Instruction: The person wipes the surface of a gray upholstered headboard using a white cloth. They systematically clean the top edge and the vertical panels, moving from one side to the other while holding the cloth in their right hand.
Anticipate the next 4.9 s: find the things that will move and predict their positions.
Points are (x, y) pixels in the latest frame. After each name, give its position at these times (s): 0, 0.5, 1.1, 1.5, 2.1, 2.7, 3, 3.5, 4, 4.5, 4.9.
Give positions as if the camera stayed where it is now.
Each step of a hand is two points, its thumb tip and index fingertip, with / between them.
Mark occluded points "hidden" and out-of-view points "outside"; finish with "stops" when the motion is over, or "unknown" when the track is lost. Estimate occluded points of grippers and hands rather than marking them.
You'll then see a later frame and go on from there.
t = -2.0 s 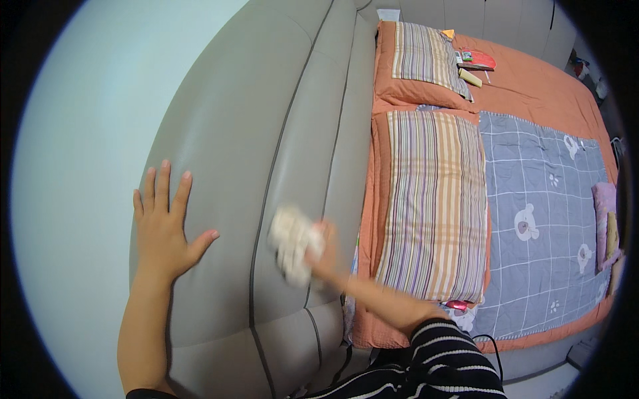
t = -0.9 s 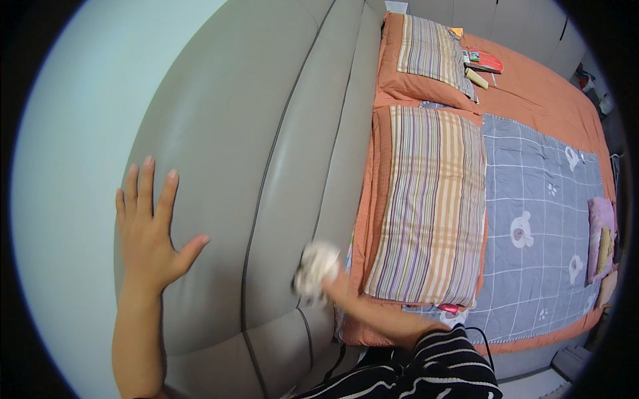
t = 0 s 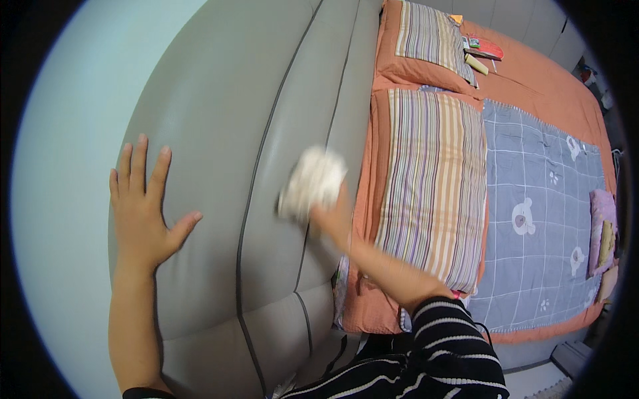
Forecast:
white cloth: (312, 183) (285, 244) (351, 135) (316, 288) (359, 198) (369, 140) (344, 191) (364, 137) (337, 157) (361, 146) (358, 101)
right hand: (309, 203)/(318, 174) (271, 273)/(281, 242) (338, 148)/(343, 141) (315, 297)/(316, 280) (354, 203)/(360, 193) (362, 150)/(364, 148) (331, 202)/(342, 186) (358, 145)/(363, 132) (325, 172)/(335, 156) (356, 155)/(363, 140) (346, 111)/(353, 101)

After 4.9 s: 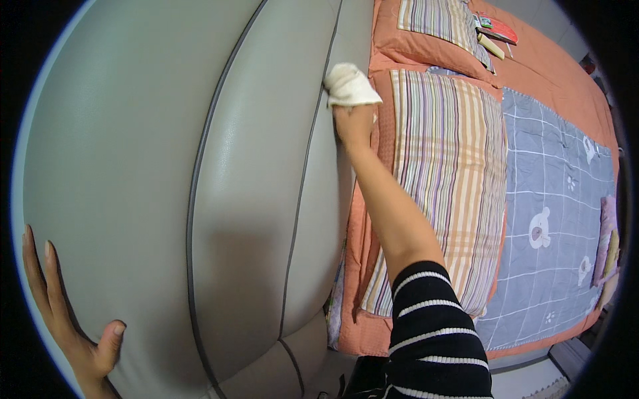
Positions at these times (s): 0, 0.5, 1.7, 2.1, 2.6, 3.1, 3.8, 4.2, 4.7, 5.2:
white cloth: (349, 87) (318, 314) (366, 102) (341, 69) (310, 306) (342, 83) (337, 203) (349, 101) (338, 156) (321, 154)
right hand: (333, 101)/(343, 87) (326, 315)/(323, 288) (365, 112)/(377, 89) (336, 85)/(338, 78) (318, 308)/(309, 289) (338, 96)/(345, 91) (338, 216)/(337, 189) (339, 118)/(351, 107) (347, 146)/(340, 126) (326, 156)/(327, 135)

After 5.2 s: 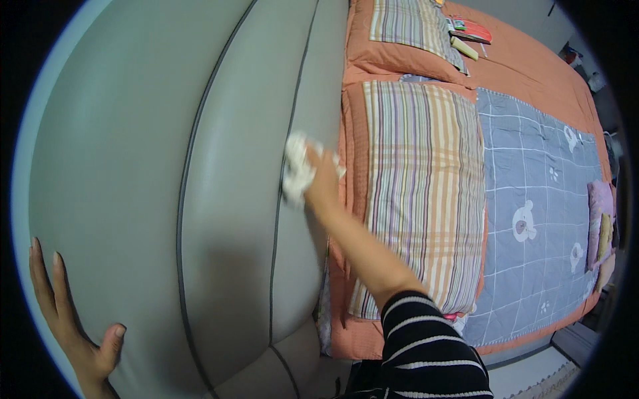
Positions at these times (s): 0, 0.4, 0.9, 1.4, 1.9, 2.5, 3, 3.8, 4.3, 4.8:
white cloth: (300, 168) (312, 300) (332, 216) (295, 221) (236, 312) (69, 157) (92, 300) (102, 361) outside (107, 391)
right hand: (304, 169)/(305, 150) (312, 281)/(301, 270) (330, 203)/(333, 207) (285, 207)/(281, 196) (231, 313)/(220, 293) (64, 165)/(57, 124) (89, 288)/(65, 268) (86, 355)/(82, 342) outside (105, 393)/(102, 386)

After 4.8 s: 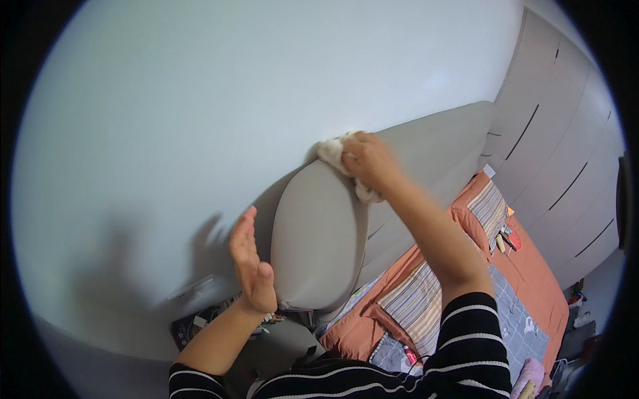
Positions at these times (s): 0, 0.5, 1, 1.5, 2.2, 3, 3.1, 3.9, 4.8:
white cloth: (341, 160) (308, 334) (308, 184) (332, 292) (283, 215) (270, 232) (275, 234) (282, 224) (282, 259)
left hand: (265, 270)/(246, 217) (209, 286)/(214, 220) (232, 269)/(223, 218) (199, 279)/(212, 232) (187, 284)/(209, 239) (276, 241)/(256, 213) (279, 243)/(260, 214) (288, 238)/(281, 228) (298, 294)/(280, 276)
right hand: (340, 157)/(341, 155) (320, 330)/(301, 318) (300, 214)/(293, 188) (334, 322)/(322, 318) (303, 228)/(288, 200) (282, 223)/(281, 187) (287, 221)/(284, 186) (348, 197)/(341, 176) (324, 191)/(313, 184)

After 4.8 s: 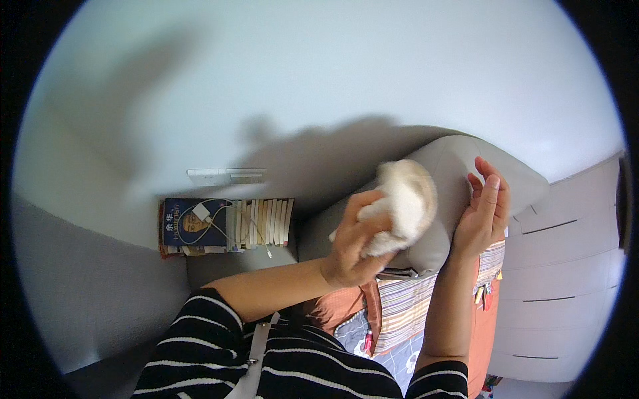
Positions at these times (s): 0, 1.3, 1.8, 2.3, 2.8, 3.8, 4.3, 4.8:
white cloth: (399, 206) (314, 244) (337, 196) (382, 172) (402, 160) (328, 265) (444, 259) (404, 264)
left hand: (386, 252)/(393, 225) (319, 259)/(316, 243) (333, 217)/(335, 200) (368, 206)/(376, 181) (386, 198)/(397, 174) (325, 284)/(337, 271) (391, 317)/(411, 217) (488, 234)/(480, 192)
right hand: (498, 179)/(485, 163) (488, 179)/(477, 170) (427, 183)/(421, 173) (413, 204)/(425, 205) (399, 192)/(410, 189) (450, 245)/(455, 240) (396, 296)/(419, 285) (389, 270)/(411, 250)

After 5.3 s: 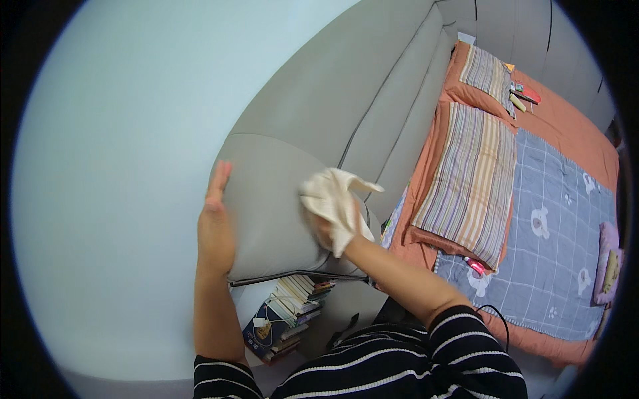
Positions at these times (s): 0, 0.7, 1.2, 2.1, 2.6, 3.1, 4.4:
white cloth: (334, 202) (344, 210) (293, 172) (320, 225) (335, 193) (338, 206) (338, 146)
left hand: (209, 194)/(223, 163) (202, 196)/(207, 164) (204, 197)/(206, 166) (234, 202)/(217, 169) unknown
right hand: (304, 203)/(302, 194) (314, 225)/(315, 220) (283, 203)/(297, 197) (318, 239)/(325, 217) (336, 197)/(340, 200) (334, 213)/(338, 214) (408, 139)/(348, 138)

